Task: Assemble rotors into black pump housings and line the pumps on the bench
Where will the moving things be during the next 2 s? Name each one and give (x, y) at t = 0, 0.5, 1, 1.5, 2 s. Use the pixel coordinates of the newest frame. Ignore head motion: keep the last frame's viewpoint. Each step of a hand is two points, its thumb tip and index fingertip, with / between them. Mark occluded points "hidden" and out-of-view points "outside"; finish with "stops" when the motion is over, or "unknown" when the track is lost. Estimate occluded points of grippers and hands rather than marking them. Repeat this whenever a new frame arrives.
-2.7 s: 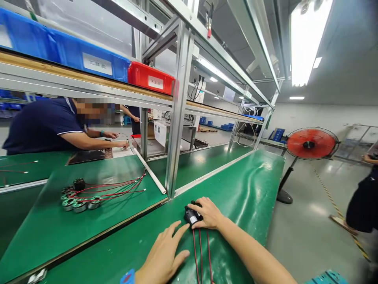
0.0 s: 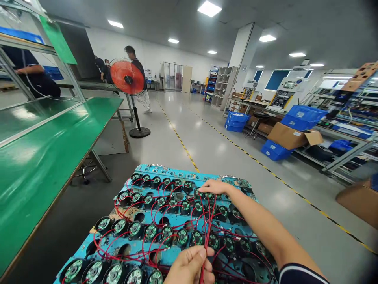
left hand: (206, 247)/(212, 253) (206, 223)/(210, 226) unknown
right hand: (198, 191)/(204, 196) (197, 186)/(202, 189) (203, 181)/(204, 181) (219, 217)/(214, 219) (219, 195)/(218, 199)

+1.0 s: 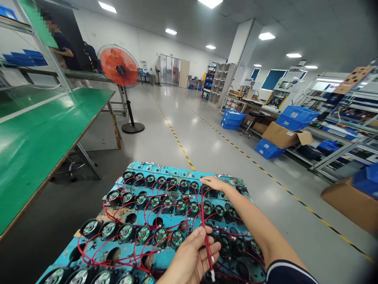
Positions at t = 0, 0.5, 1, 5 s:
right hand: (199, 180)/(199, 180) (216, 219)/(210, 221) (215, 194)/(214, 198) unknown

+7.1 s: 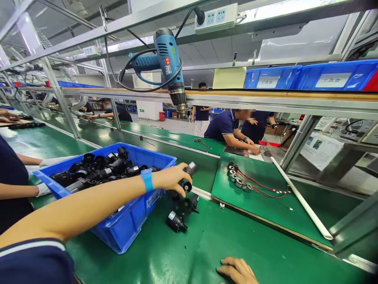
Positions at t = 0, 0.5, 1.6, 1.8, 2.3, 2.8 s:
handful of black pump housings: (187, 178) (199, 238) (199, 238) hidden hidden hidden
handful of black pump housings: hidden hidden (120, 192) (125, 188) (133, 181) (146, 170)
left hand: (185, 198)/(191, 184) (183, 205)/(193, 192) (115, 205)/(128, 177) (122, 194)/(127, 183) unknown

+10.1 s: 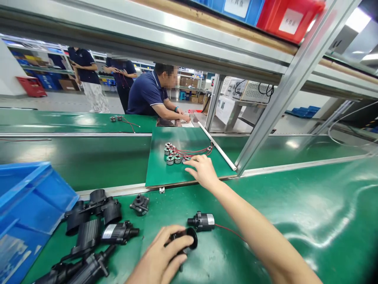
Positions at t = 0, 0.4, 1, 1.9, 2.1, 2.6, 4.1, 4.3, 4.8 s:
black pump housing: (184, 241) (179, 251) (179, 249) (182, 246) (180, 247) (210, 245) (228, 195) stops
rotor with green board and red wires: hidden (171, 160) (188, 245) (184, 245) (180, 247) hidden hidden hidden hidden
black pump housing: (140, 205) (140, 205) (140, 205) (140, 205) (140, 205) (140, 205) (178, 241) (176, 237) (176, 239)
rotor with green board and red wires: hidden hidden hidden hidden hidden hidden (177, 162) (179, 174) (181, 235)
left hand: (181, 254)/(192, 240) (184, 261)/(184, 251) (189, 260)/(181, 224) (183, 259)/(189, 252) (181, 260)/(191, 252) (151, 204)/(145, 184) (187, 253)/(182, 232) (184, 248)/(181, 226) (179, 248)/(177, 215)
right hand: (186, 169)/(184, 162) (173, 163)/(170, 155) (188, 269)/(192, 236) (185, 272)/(182, 244) (183, 267)/(179, 244) (217, 255)/(213, 235) (178, 165)/(175, 161) (178, 182)/(176, 169) (167, 260)/(188, 229)

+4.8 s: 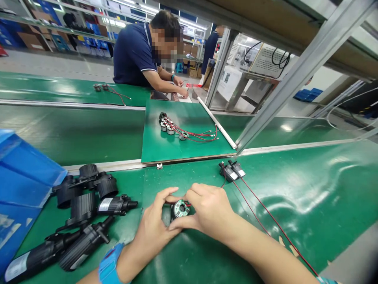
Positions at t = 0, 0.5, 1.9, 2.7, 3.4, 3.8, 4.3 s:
black pump housing: (176, 211) (177, 211) (224, 173) stops
black pump housing: (116, 205) (116, 205) hidden (180, 217) (174, 210) stops
rotor with green board and red wires: hidden hidden hidden (169, 130) (181, 207) (180, 207) (172, 207)
left hand: (178, 219)/(176, 191) (181, 220)/(186, 210) unknown
right hand: (168, 231)/(187, 203) (174, 232)/(179, 207) (212, 171)/(218, 167) (168, 131)/(168, 131) (181, 220)/(176, 198) (171, 228)/(182, 202) (173, 224)/(175, 204)

